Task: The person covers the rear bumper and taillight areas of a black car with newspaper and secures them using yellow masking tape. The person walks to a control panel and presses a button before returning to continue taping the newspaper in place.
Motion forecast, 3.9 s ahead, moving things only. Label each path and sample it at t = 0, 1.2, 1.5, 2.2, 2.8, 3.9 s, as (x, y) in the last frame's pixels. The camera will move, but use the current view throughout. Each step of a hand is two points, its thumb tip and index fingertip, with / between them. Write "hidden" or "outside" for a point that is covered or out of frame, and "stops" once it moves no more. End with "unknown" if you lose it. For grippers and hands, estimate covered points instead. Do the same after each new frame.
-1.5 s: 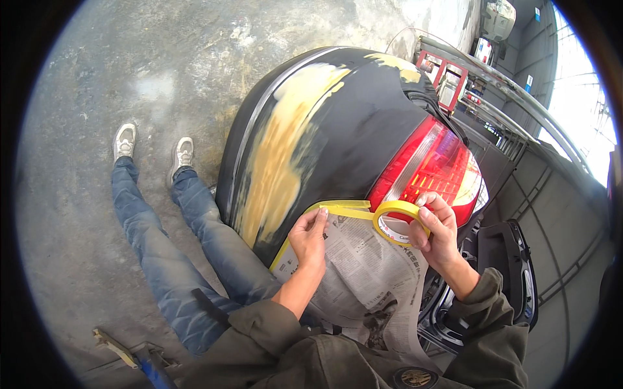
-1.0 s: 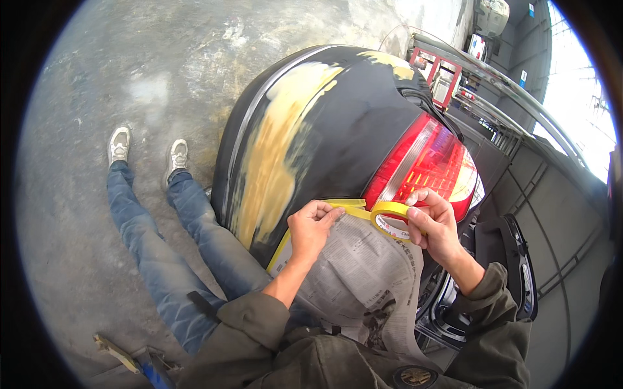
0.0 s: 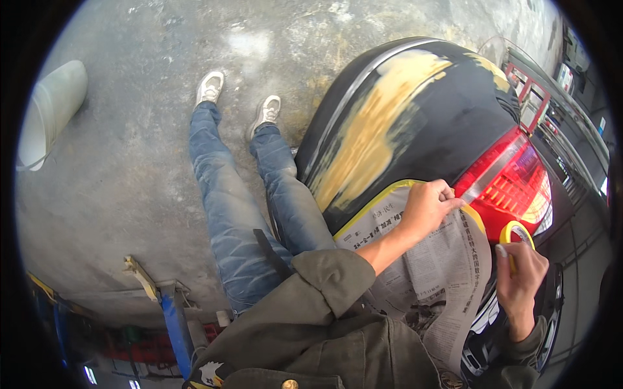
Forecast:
yellow masking tape roll: (516, 239) (348, 347) (429, 320) (510, 280) (498, 296) (522, 273)
black-and-white newspaper sheet: (433, 267) (491, 332) (496, 289) (445, 288) (423, 301) (485, 308)
left hand: (462, 198)/(450, 202) (521, 309)/(525, 305) (529, 260)/(527, 259) (546, 235)/(548, 223) (525, 293)/(528, 281) (548, 250)/(550, 242)
right hand: (506, 247)/(508, 247) (365, 338)/(362, 338) (435, 320)/(433, 313) (517, 281)/(524, 268) (516, 296)/(524, 288) (524, 271)/(525, 271)

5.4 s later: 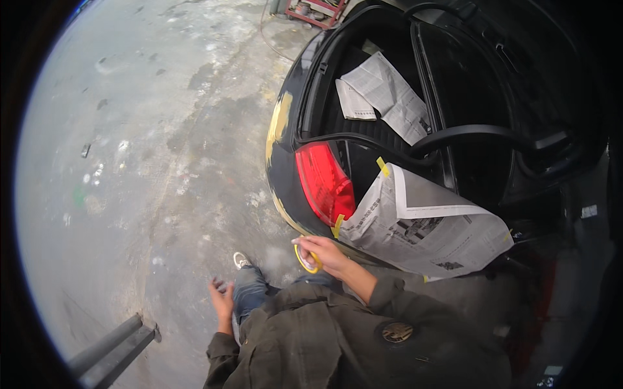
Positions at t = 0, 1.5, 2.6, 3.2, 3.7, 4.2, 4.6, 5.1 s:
yellow masking tape roll: (308, 256) (372, 82) (355, 36) (189, 99) (145, 69) (61, 153) (50, 150) (91, 51)
newspaper sheet with red masthead and color photos: (389, 95) (389, 95) (346, 72) (292, 88) (250, 133) (183, 207) (170, 214) (137, 170)
left hand: (232, 285)/(216, 279) (225, 74)/(222, 74) (329, 24)/(337, 18) outside (210, 16)/(202, 25) (221, 75)/(223, 80) (181, 110)/(181, 114) (174, 98)/(174, 107)
right hand: (304, 243)/(294, 243) (359, 76)/(364, 75) (341, 34)/(346, 30) (188, 99)/(189, 95) (138, 42)/(144, 59) (66, 112)/(65, 130) (54, 121)/(49, 135) (85, 44)/(78, 53)

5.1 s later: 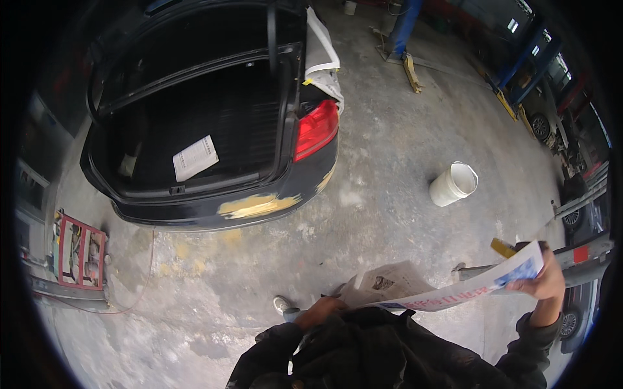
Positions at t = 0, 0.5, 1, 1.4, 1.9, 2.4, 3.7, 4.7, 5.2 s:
yellow masking tape roll: (503, 249) (413, 233) (311, 224) hidden hidden hidden (172, 214) stops
newspaper sheet with red masthead and color photos: (419, 290) (348, 292) (242, 282) (207, 267) (199, 252) (199, 247) (188, 247) (184, 251) (181, 250)
left hand: (340, 316)/(347, 309) (255, 317)/(253, 311) (167, 297)/(166, 294) (143, 252)/(141, 250) (141, 217)/(141, 218) (139, 219)/(137, 221) (157, 212)/(147, 208) (148, 222)/(136, 223) (138, 220)/(133, 220)
right hand: (504, 292)/(513, 267) (422, 272)/(429, 253) (313, 242)/(313, 236) (277, 230)/(278, 225) (261, 224)/(264, 220) (268, 213)/(269, 215) (177, 209)/(174, 205) stops

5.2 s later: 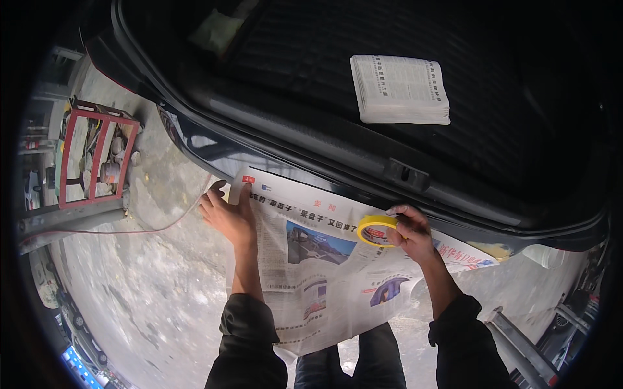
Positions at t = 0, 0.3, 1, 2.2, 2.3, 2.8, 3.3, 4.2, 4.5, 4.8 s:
yellow masking tape roll: (378, 230) (376, 231) (377, 229) (392, 228) (392, 230) (401, 230) (422, 232) (436, 138) stops
newspaper sheet with red masthead and color photos: (336, 261) (336, 263) (361, 267) (336, 254) (338, 250) (332, 255) (333, 270) (372, 256) (383, 259) (447, 236)
left hand: (245, 184)/(227, 182) (256, 185)/(252, 180) (364, 217)/(358, 214) (260, 200)/(257, 200) (257, 200)/(254, 200) (245, 202)/(245, 203) (266, 225)/(243, 212) (349, 229)/(339, 211) (339, 232)/(330, 221) (456, 234)/(484, 173)
right hand: (396, 227)/(389, 212) (393, 226)/(387, 210) (395, 222)/(389, 206) (405, 217)/(405, 228) (403, 218)/(407, 231) (412, 218)/(416, 235) (436, 215)/(428, 235) (449, 150)/(460, 132) (448, 263)/(459, 240) (536, 194)/(540, 183)

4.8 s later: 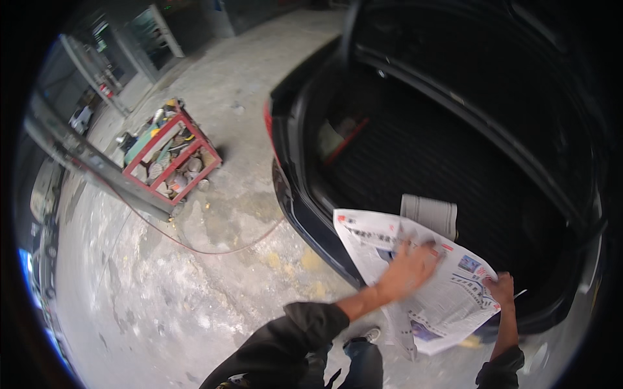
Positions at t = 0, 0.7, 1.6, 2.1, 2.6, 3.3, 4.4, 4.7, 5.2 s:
newspaper sheet with red masthead and color photos: (423, 282) hidden (407, 165) hidden hidden hidden hidden hidden hidden
left hand: (425, 276)/(436, 257) (462, 221)/(461, 209) (239, 220)/(241, 212) (205, 104)/(207, 105) (193, 51)/(194, 53) (185, 40)/(186, 42) (173, 31)/(174, 33) stops

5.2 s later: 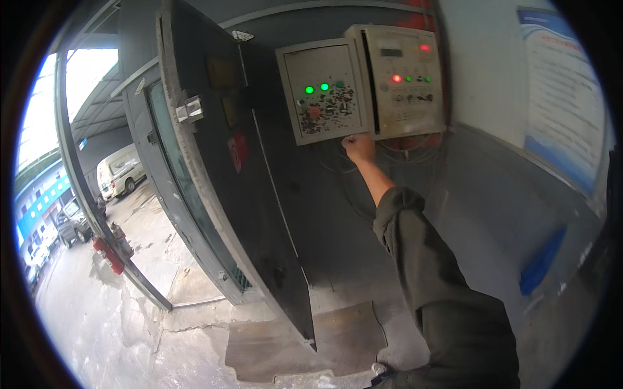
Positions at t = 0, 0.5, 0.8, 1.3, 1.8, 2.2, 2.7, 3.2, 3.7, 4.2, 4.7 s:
gray metal booth door: (234, 175) (234, 175) (234, 175) (234, 175) (234, 175) (234, 175) (234, 175) (234, 175) (246, 248) hidden hidden
left hand: outside outside (294, 382)/(289, 384) (302, 372)/(296, 374) (307, 361)/(301, 364) (312, 348)/(305, 351) (317, 350)/(310, 353) outside unknown
right hand: (342, 143)/(344, 145) (325, 109)/(331, 115) (327, 109)/(334, 110) (348, 113)/(351, 111) (351, 114)/(353, 115) (409, 96)/(413, 96) (411, 99)/(413, 90) (401, 229)/(403, 218) (252, 333)/(259, 304) outside unknown

